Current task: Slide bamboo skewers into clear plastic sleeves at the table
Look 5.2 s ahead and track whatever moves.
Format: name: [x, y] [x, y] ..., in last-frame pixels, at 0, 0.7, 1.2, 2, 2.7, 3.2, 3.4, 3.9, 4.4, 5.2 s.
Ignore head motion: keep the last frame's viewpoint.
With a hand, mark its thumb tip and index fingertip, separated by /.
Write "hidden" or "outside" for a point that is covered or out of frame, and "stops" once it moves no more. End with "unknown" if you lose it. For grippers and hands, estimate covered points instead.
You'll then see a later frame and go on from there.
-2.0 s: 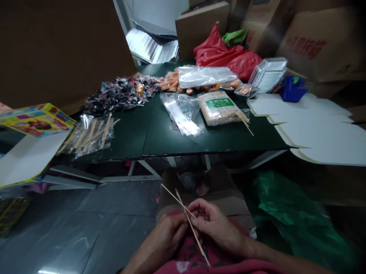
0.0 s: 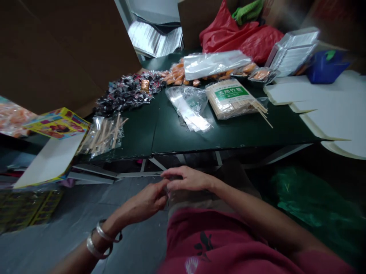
bunch of bamboo skewers: hidden [189, 185] [196, 189] [195, 168] [191, 177] hidden hidden hidden hidden hidden
clear plastic sleeve: [168, 193] [186, 182] [196, 192] [193, 168] [189, 178] hidden hidden hidden hidden hidden
bunch of bamboo skewers: [262, 113] [262, 113] [262, 113] [262, 113] [262, 113] [262, 113] [262, 113] [256, 103] [270, 110] hidden
left hand: [165, 199]/[175, 194] [180, 165]/[177, 169] [189, 162]/[188, 163] [172, 200]/[174, 185] [184, 163]/[185, 163] unknown
right hand: [172, 185]/[166, 180] [187, 165]/[181, 171] [193, 165]/[183, 167] [192, 153]/[188, 155] [185, 160]/[185, 164] [214, 170]/[210, 169] [249, 140]/[244, 142] [260, 106]/[260, 109] [291, 122]/[285, 135] [326, 109]/[298, 106]

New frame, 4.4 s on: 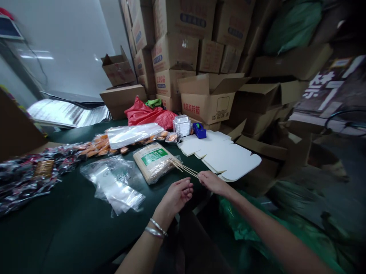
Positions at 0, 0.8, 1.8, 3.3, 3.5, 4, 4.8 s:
bunch of bamboo skewers: [185, 168] hidden [161, 175] [169, 194] [180, 193] [179, 194] [130, 230]
clear plastic sleeve: hidden hidden hidden hidden hidden [129, 198] [114, 232]
right hand: [199, 174]/[201, 185] [208, 163]/[197, 161] [154, 179]/[154, 183] [161, 192]/[155, 188] [170, 186]/[165, 183] [170, 189]/[165, 187] [135, 228]/[123, 239]

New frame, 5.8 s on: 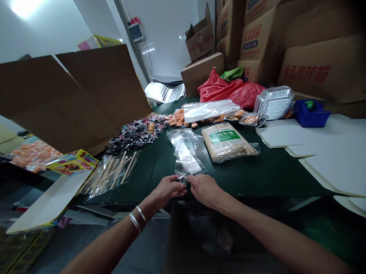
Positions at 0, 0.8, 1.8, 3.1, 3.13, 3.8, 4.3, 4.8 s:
bunch of bamboo skewers: [184, 176] [181, 183] [182, 236] [157, 273] [158, 267] [178, 222] [186, 217] [186, 211]
clear plastic sleeve: [181, 176] [186, 180] [179, 225] [156, 269] [158, 264] [178, 220] [186, 215] [186, 213]
left hand: [187, 186]/[184, 180] [207, 209]/[202, 203] [162, 185]/[158, 179] [152, 222]/[153, 228] [152, 221]/[154, 227] [164, 191]/[166, 188] [180, 187]/[182, 188] [177, 183]/[180, 189]
right hand: [194, 184]/[190, 183] [192, 139]/[189, 140] [167, 190]/[167, 191] [152, 229]/[147, 233] [154, 228]/[149, 231] [180, 197]/[177, 192] [187, 191]/[181, 194] [189, 194]/[185, 199]

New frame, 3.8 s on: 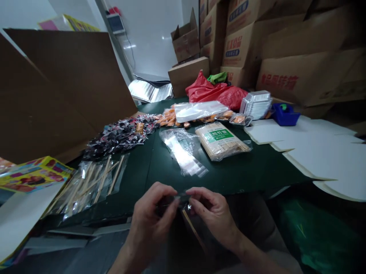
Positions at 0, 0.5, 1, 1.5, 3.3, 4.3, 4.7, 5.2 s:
bunch of bamboo skewers: [194, 230] [200, 222] [199, 215] [208, 216] hidden hidden hidden hidden
clear plastic sleeve: [193, 227] [200, 219] [199, 217] [208, 211] hidden hidden hidden hidden
bunch of bamboo skewers: hidden hidden hidden hidden [242, 143] [279, 186] [269, 198] [257, 188]
left hand: [174, 196]/[175, 192] [188, 189]/[190, 190] [184, 186]/[188, 192] unknown
right hand: [190, 200]/[186, 195] [196, 193]/[190, 197] [199, 196]/[194, 202] [208, 188]/[207, 193] [251, 146]/[250, 149] [290, 189]/[283, 197] [260, 179]/[261, 190] [243, 176]/[249, 190]

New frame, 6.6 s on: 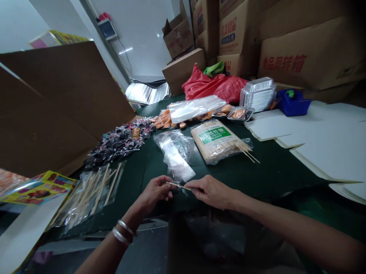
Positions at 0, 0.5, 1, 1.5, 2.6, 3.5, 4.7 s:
bunch of bamboo skewers: [185, 188] [182, 183] [187, 176] [204, 202] [184, 190] [215, 273] hidden
clear plastic sleeve: [179, 185] [174, 182] [179, 188] [178, 196] [183, 191] [212, 271] outside
left hand: [175, 185]/[173, 184] [175, 186]/[174, 179] [187, 201]/[183, 198] [179, 202]/[178, 199] [190, 206]/[187, 193] outside outside
right hand: [195, 191]/[186, 195] [195, 190]/[188, 187] [187, 177]/[185, 173] [201, 202]/[194, 204] [193, 200]/[191, 201] outside outside

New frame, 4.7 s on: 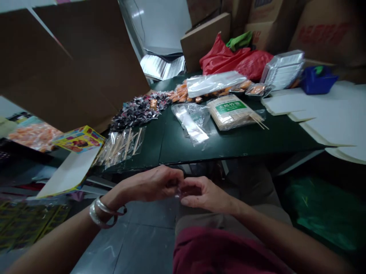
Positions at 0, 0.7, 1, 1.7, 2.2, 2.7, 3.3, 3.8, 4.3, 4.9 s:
bunch of bamboo skewers: hidden [193, 186] [197, 187] [205, 186] [199, 180] [214, 178] [163, 177] hidden hidden hidden
clear plastic sleeve: [178, 193] [190, 179] [196, 185] [204, 184] [198, 179] [212, 175] [164, 175] hidden hidden hidden
bunch of bamboo skewers: [259, 122] [259, 122] [259, 122] [259, 122] [259, 122] [259, 122] [259, 122] [259, 122] [252, 113] [256, 116]
left hand: [176, 191]/[178, 195] [184, 170]/[183, 175] [193, 175]/[191, 178] [164, 176]/[165, 183] [195, 166]/[194, 162] [198, 167]/[201, 168] [149, 150]/[154, 153] unknown
right hand: [181, 201]/[177, 196] [192, 179]/[191, 181] [195, 178]/[190, 179] [202, 165]/[199, 168] [196, 161]/[197, 164] [207, 162]/[205, 167] [207, 157]/[209, 156] [240, 150]/[236, 153] [255, 116]/[257, 118] [265, 121]/[266, 128]

